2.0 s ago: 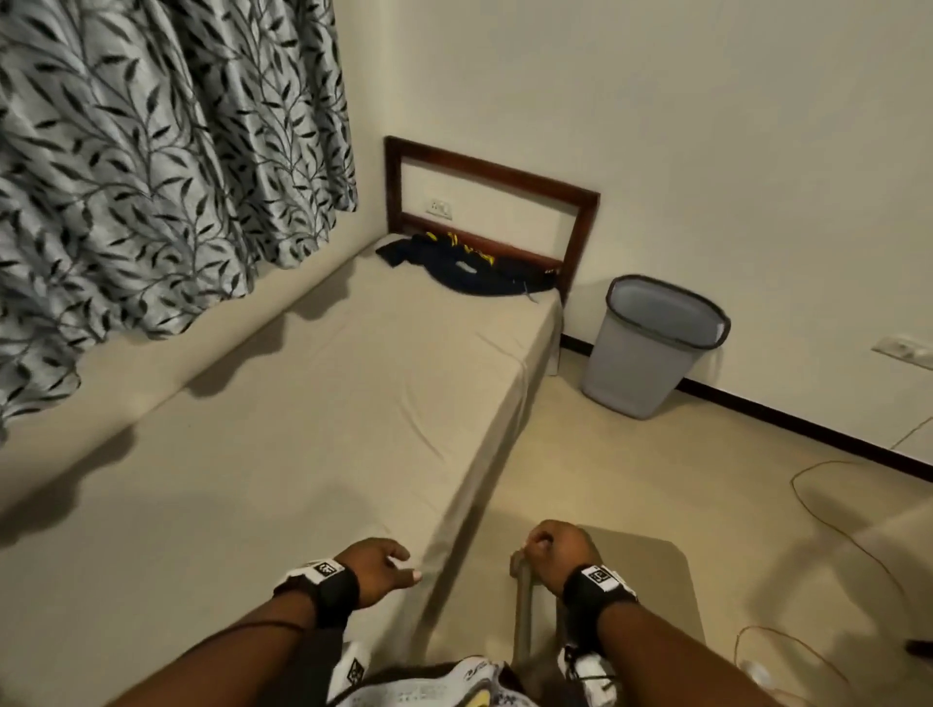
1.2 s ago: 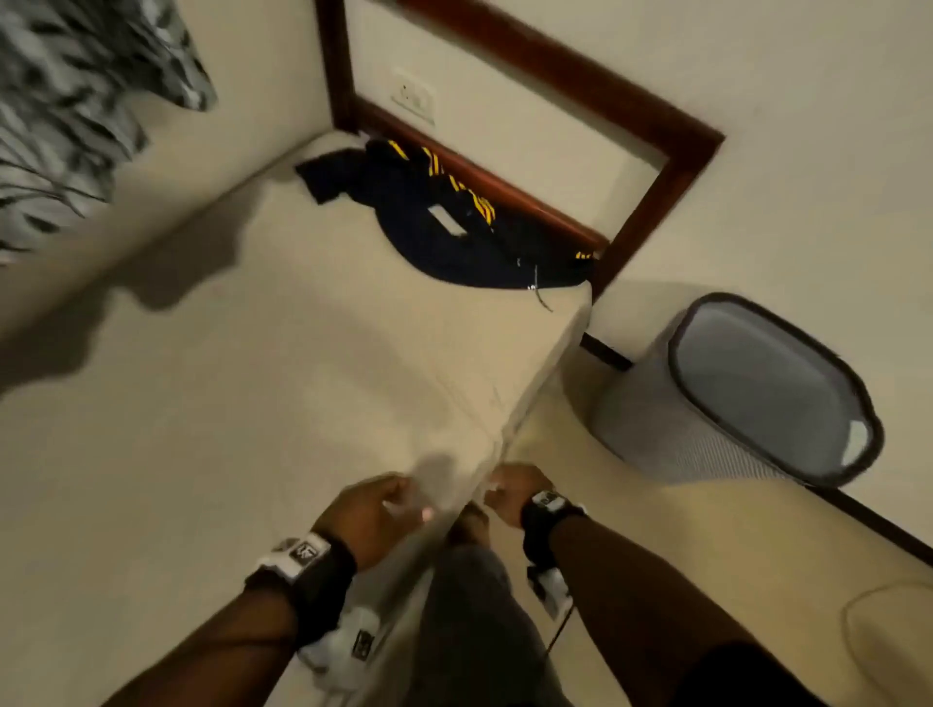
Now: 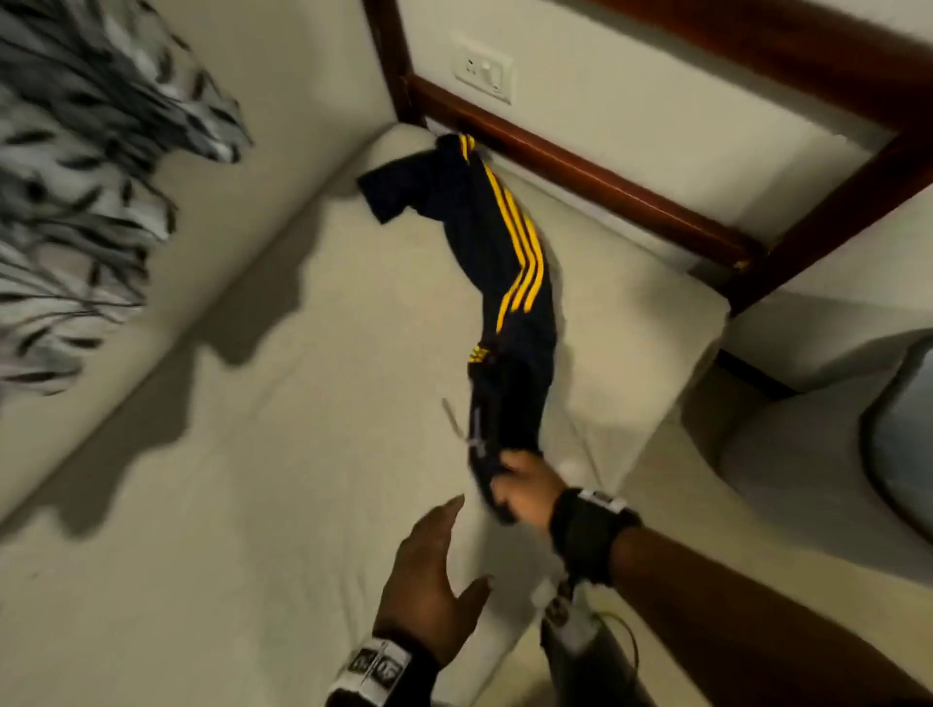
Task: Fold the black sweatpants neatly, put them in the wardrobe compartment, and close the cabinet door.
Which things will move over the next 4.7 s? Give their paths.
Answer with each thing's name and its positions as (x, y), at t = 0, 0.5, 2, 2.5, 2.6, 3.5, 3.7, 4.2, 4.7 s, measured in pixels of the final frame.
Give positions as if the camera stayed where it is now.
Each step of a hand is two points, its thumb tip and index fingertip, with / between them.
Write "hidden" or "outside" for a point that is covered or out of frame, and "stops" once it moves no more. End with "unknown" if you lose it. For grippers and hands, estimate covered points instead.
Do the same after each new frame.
black sweatpants with yellow stripes: (507, 299) outside hidden hidden hidden outside outside hidden outside
left hand: (500, 590)/(474, 507) outside unknown
right hand: (487, 499)/(489, 476) outside unknown

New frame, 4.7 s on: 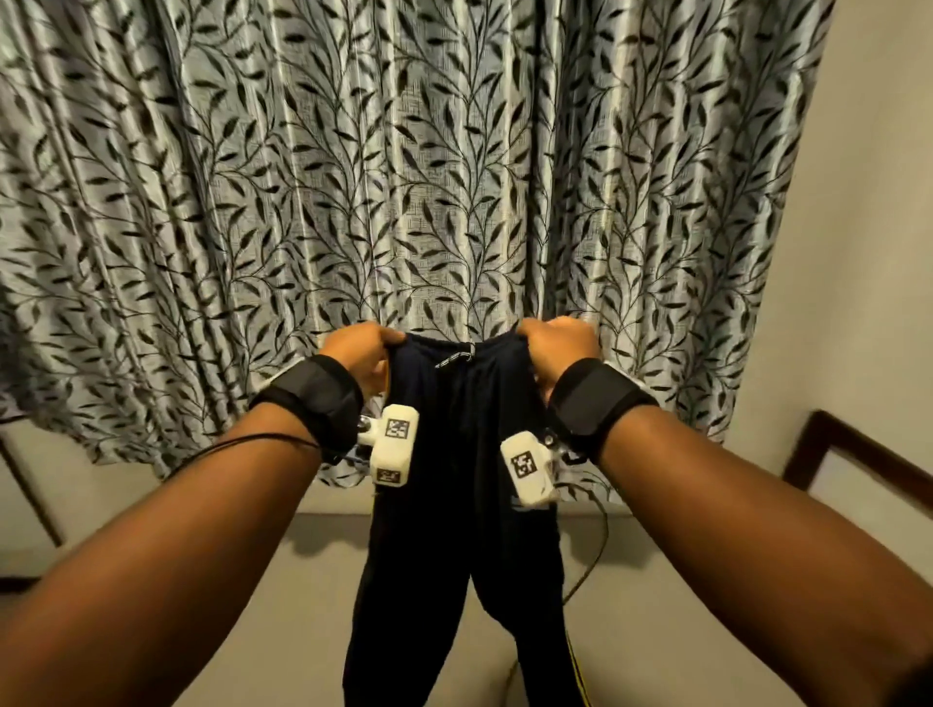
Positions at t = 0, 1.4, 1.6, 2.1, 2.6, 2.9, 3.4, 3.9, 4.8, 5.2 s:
black sweatpants with yellow stripes: (464, 525) (509, 488) (476, 502) (450, 506) (479, 463) (507, 492) (529, 512) (505, 510) (523, 700) outside
left hand: (400, 341)/(401, 336) (487, 315)/(459, 310) (489, 319)/(442, 293) (444, 322)/(439, 257) (387, 425)/(392, 421) (383, 483)/(394, 491) (421, 536)/(437, 545) (396, 463)/(404, 467) (466, 633)/(453, 620) outside
right hand: (518, 329)/(528, 346) (544, 303)/(553, 287) (493, 342)/(499, 280) (498, 313)/(480, 308) (565, 271)/(595, 272) (574, 308)/(618, 309) (517, 330)/(552, 311) (597, 338)/(650, 347) outside/(616, 691) outside

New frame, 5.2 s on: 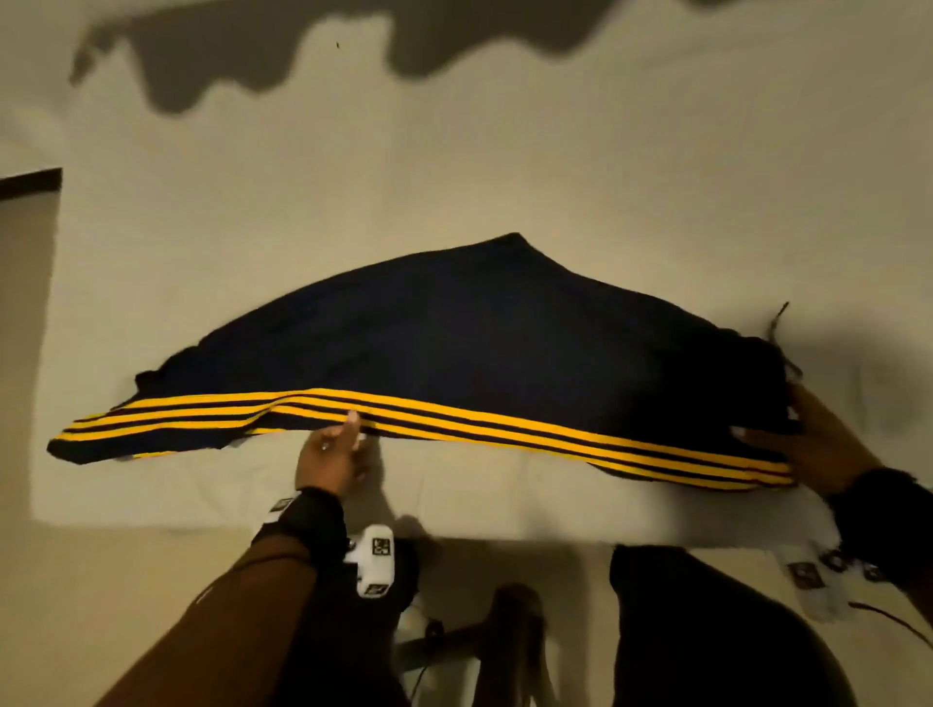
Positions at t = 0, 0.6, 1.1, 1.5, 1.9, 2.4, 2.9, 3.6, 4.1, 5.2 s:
black sweatpants with yellow stripes: (452, 350) (484, 458) (493, 577) (560, 541) (586, 560) (567, 607) (548, 401) (469, 391) (482, 405) (498, 429)
left hand: (360, 415)/(360, 438) (260, 459)/(258, 457) (303, 582)/(345, 521) (364, 526)/(371, 495) (307, 532)/(325, 548) (342, 569)/(332, 542) (211, 396)/(218, 391) (215, 373)/(210, 373) (259, 461)/(253, 452) (217, 468)/(209, 494)
right hand: (724, 432)/(750, 382) (587, 431)/(639, 384) (341, 557)/(381, 488) (402, 542)/(389, 518) (416, 515)/(423, 485) (346, 598)/(321, 522) (432, 457)/(451, 451) (568, 294)/(579, 290) (489, 486)/(484, 416) (553, 492)/(549, 478)

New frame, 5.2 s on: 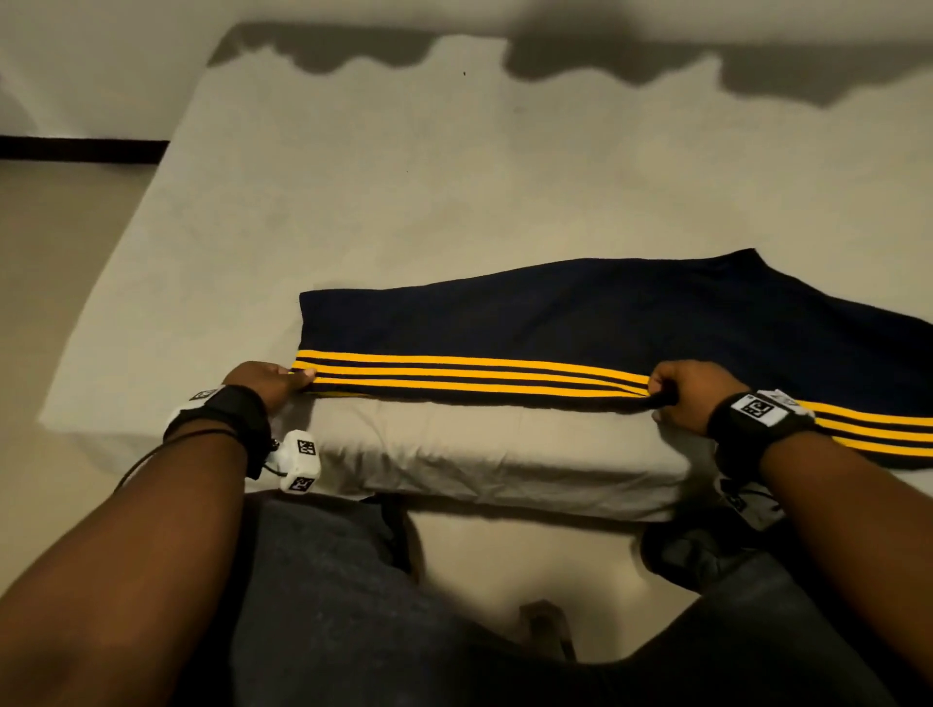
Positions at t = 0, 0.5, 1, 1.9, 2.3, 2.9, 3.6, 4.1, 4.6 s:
black sweatpants with yellow stripes: (627, 335) (612, 337) (611, 341) (569, 333) (602, 320) (576, 336) (651, 343) (650, 339) (584, 336)
left hand: (312, 368)/(294, 395) (338, 347)/(320, 367) (314, 335)/(291, 357) (340, 276)/(295, 244) (427, 379)/(383, 302) (499, 399)/(475, 337) (598, 380)/(572, 314) (598, 385)/(561, 298) (395, 336)/(341, 304)
right hand: (656, 419)/(657, 399) (813, 342)/(867, 367) (874, 417)/(901, 429) (651, 258)/(665, 238) (506, 356)/(535, 278) (530, 422)/(552, 352) (737, 303)/(766, 275) (834, 280)/(887, 277) (615, 392)/(638, 328)

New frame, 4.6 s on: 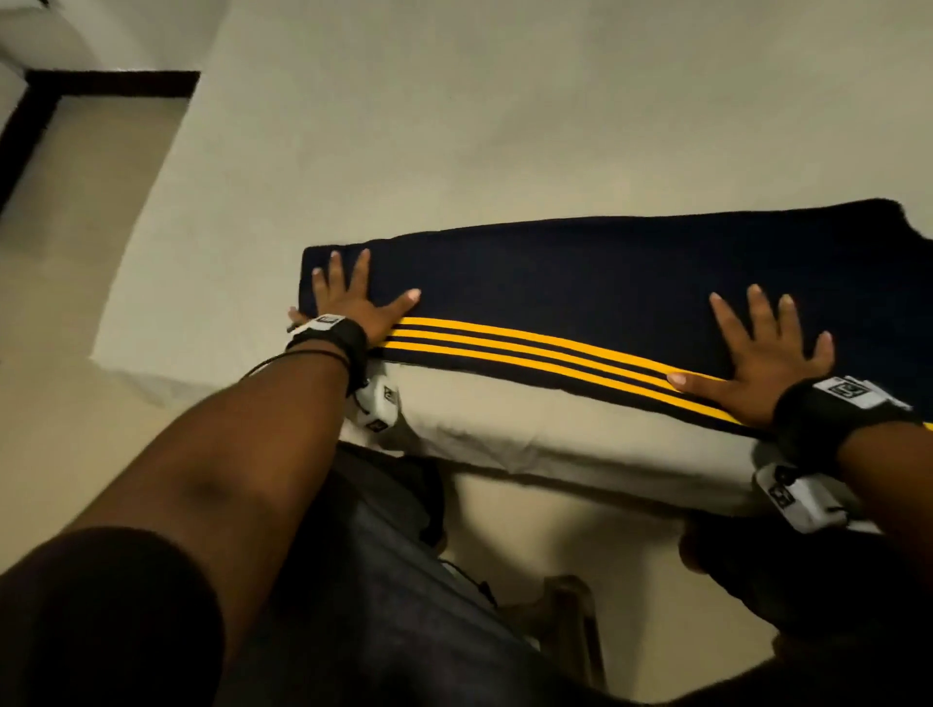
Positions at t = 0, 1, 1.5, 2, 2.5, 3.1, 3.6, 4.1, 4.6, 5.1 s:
black sweatpants with yellow stripes: (641, 306) (791, 339) (779, 318) (761, 302) (761, 296) (800, 315) (860, 327) (864, 335) (733, 352) (717, 342)
left hand: (419, 294)/(366, 255) (416, 195)/(443, 229) (577, 374)/(567, 285) (608, 343)/(598, 334) (555, 262)/(560, 255) (566, 276)/(538, 235) (619, 309)/(571, 253) (600, 321)/(575, 319) (491, 349)/(469, 323) (568, 360)/(568, 284)
right hand: (672, 378)/(714, 299) (644, 304)/(625, 324) (615, 303)/(630, 269) (630, 306)/(610, 271) (624, 273)/(648, 274) (603, 309)/(637, 279) (833, 306)/(885, 236) (819, 411)/(869, 368) (735, 349)/(781, 314) (637, 333)/(690, 285)

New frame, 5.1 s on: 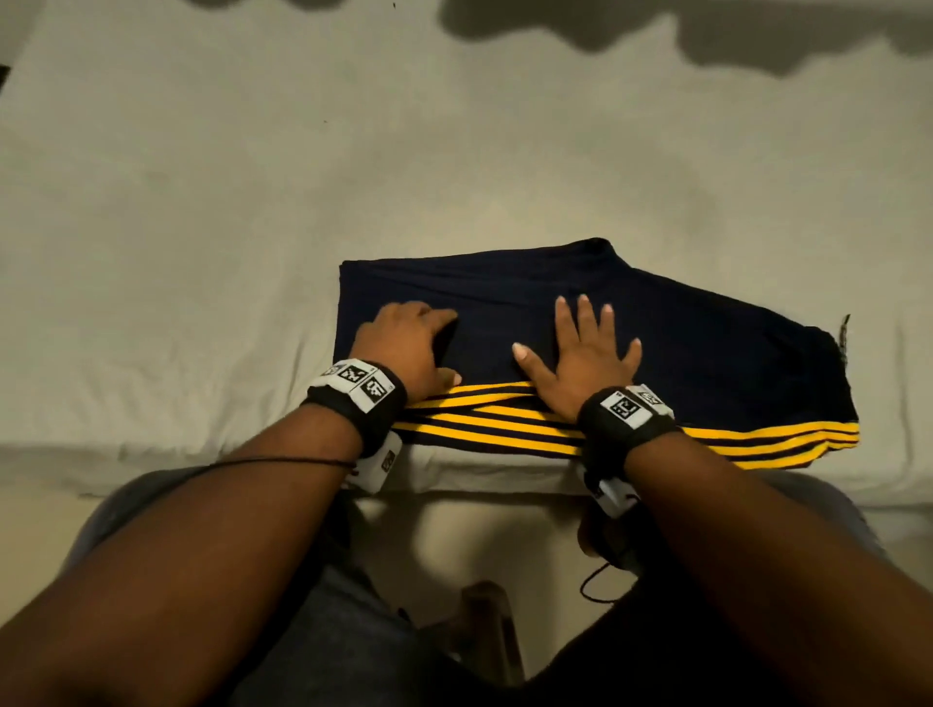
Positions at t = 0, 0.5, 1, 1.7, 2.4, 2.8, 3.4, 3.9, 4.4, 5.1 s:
black sweatpants with yellow stripes: (583, 350) (590, 344) (590, 364) (633, 385) (681, 360) (714, 368) (670, 368) (501, 359) (478, 367) (478, 373)
left hand: (460, 378)/(455, 305) (458, 377)/(437, 281) (404, 399)/(352, 332) (504, 363)/(485, 364) (660, 441)/(660, 411) (660, 455)/(645, 368) (546, 382)/(586, 363) (325, 415)/(366, 377) (365, 461)/(383, 425) (350, 464)/(337, 461)
right hand: (518, 348)/(558, 301) (494, 359)/(550, 272) (535, 395)/(593, 315) (604, 421)/(624, 381) (654, 400)/(641, 391) (809, 396)/(832, 387) (729, 408)/(747, 415) (592, 380)/(628, 370) (570, 425)/(608, 363) (554, 450)/(596, 374)

